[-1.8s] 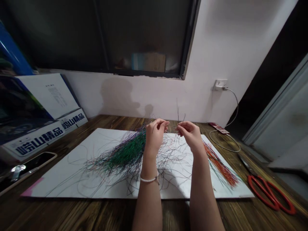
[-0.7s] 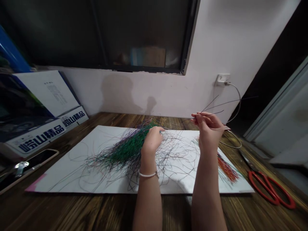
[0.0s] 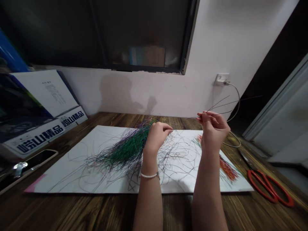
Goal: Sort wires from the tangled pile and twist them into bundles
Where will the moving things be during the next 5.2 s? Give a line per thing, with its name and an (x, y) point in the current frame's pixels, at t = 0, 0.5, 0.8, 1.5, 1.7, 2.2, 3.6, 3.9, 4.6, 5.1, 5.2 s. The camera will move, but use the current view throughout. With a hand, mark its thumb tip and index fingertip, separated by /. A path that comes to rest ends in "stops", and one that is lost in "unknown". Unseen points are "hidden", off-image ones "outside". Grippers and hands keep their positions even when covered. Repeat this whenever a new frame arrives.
bundle of thin purple wires: (202, 116) (204, 117) (205, 118) (199, 117) (181, 118) (193, 117) (191, 124) (188, 127) (187, 127) (182, 127) (182, 127)
left hand: (172, 131)/(175, 132) (166, 120)/(169, 120) (166, 119)/(167, 120) (165, 117)/(166, 118) (170, 119)/(172, 120) (174, 124)/(175, 126) (192, 128)/(199, 130) (188, 132)/(193, 136) (185, 132)/(189, 134) (183, 130)/(185, 134) (183, 130)/(185, 135)
right hand: (204, 113)/(205, 114) (209, 113)/(210, 113) (212, 113)/(213, 114) (200, 115)/(199, 114) (181, 119)/(178, 117) (192, 115)/(191, 115) (192, 121)/(191, 121) (193, 117)/(189, 119) (190, 118)/(184, 122) (184, 123)/(196, 102) (185, 121)/(199, 100)

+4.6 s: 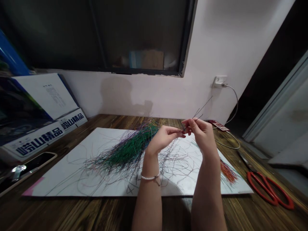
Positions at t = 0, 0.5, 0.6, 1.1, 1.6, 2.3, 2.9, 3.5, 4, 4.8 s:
bundle of thin purple wires: (185, 129) (180, 130) (180, 129) (183, 128) (179, 126) (177, 126) (175, 124) (190, 127) (193, 130) (92, 151)
left hand: (183, 134)/(188, 136) (182, 133)/(183, 136) (181, 132)/(183, 137) (182, 131)/(185, 134) (182, 124)/(182, 132) (181, 122)/(183, 127) (179, 122)/(178, 130) (194, 127)/(192, 130) (196, 129)/(198, 136) (45, 145)/(58, 145)
right hand: (188, 120)/(182, 124) (182, 125)/(193, 104) (183, 123)/(196, 102) (190, 118)/(190, 116) (185, 121)/(185, 116) (195, 116)/(195, 105) (181, 123)/(177, 112) (193, 129)/(195, 126) (201, 126)/(204, 125) (141, 148)/(137, 152)

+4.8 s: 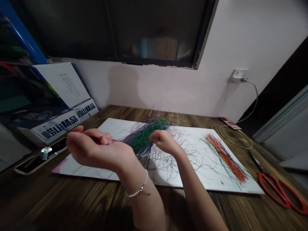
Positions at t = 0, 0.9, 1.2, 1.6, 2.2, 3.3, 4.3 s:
bundle of thin purple wires: (114, 140) (139, 124) (145, 120) (168, 115) (169, 119) (152, 118) (158, 117)
right hand: (153, 140)/(148, 143) (164, 137)/(154, 134) (172, 127)/(164, 121) (177, 120)/(171, 113) (176, 121)/(170, 116) (169, 130)/(167, 132) (184, 123)/(182, 125)

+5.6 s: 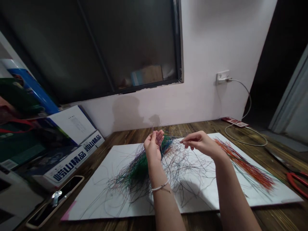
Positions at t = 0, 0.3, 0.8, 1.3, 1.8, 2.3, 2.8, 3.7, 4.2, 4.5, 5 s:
bundle of thin purple wires: (155, 135) (155, 136) (154, 137) (150, 138) (152, 141) (149, 145) (136, 158) (151, 145) (146, 150) (144, 152) (142, 150)
left hand: (155, 132)/(157, 133) (154, 132)/(156, 132) (153, 132)/(155, 133) (145, 128)/(148, 132) (143, 129)/(145, 132) (129, 134)/(132, 137) (102, 150)/(98, 156) (131, 139)/(128, 139) (122, 145)/(118, 143) (119, 145)/(117, 151) (128, 132)/(131, 136)
right hand: (184, 144)/(181, 146) (184, 149)/(183, 152) (186, 151)/(186, 154) (181, 144)/(177, 140) (161, 156)/(156, 150) (172, 148)/(168, 145) (172, 151)/(167, 151) (168, 144)/(163, 145) (152, 172)/(143, 152) (158, 146)/(156, 147) (182, 127)/(176, 129)

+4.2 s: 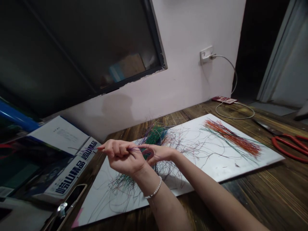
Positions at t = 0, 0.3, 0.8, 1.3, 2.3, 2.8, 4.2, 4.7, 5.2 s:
bundle of thin purple wires: (132, 150) (129, 153) (126, 152) (145, 127) (161, 120) (163, 120) (166, 121) stops
left hand: (103, 151)/(99, 151) (98, 153)/(98, 160) (105, 137)/(109, 141) (145, 122)/(147, 126) (161, 120)/(163, 128) (164, 120)/(166, 127) (169, 123)/(170, 122) (165, 123)/(168, 121) (166, 122)/(168, 119)
right hand: (146, 168)/(135, 151) (150, 141)/(148, 142) (170, 118)/(164, 121) (175, 118)/(174, 122) (169, 113)/(168, 113) (165, 117)/(166, 108) (168, 118)/(166, 102) (167, 119)/(163, 108) (169, 118)/(164, 110)

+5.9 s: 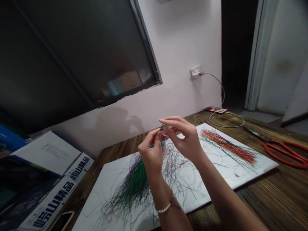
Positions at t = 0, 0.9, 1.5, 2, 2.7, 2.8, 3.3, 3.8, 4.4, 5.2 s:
bundle of thin purple wires: (160, 132) (161, 132) (161, 133) (168, 132) (177, 142) (179, 143) (185, 143) (185, 131) (184, 126) (190, 122)
left hand: (161, 133)/(163, 131) (162, 132)/(163, 130) (163, 133)/(165, 132) (166, 133)/(168, 137) (179, 148)/(177, 155) (182, 150)/(181, 157) (187, 155)/(185, 157) (181, 136)/(181, 141) (174, 134)/(174, 137) (164, 137)/(165, 137)
right hand: (167, 131)/(160, 120) (168, 132)/(159, 117) (166, 132)/(160, 120) (171, 126)/(169, 129) (177, 124)/(176, 130) (179, 122)/(178, 128) (186, 117)/(185, 122) (199, 111)/(196, 115) (208, 108)/(206, 111) (232, 102)/(230, 106)

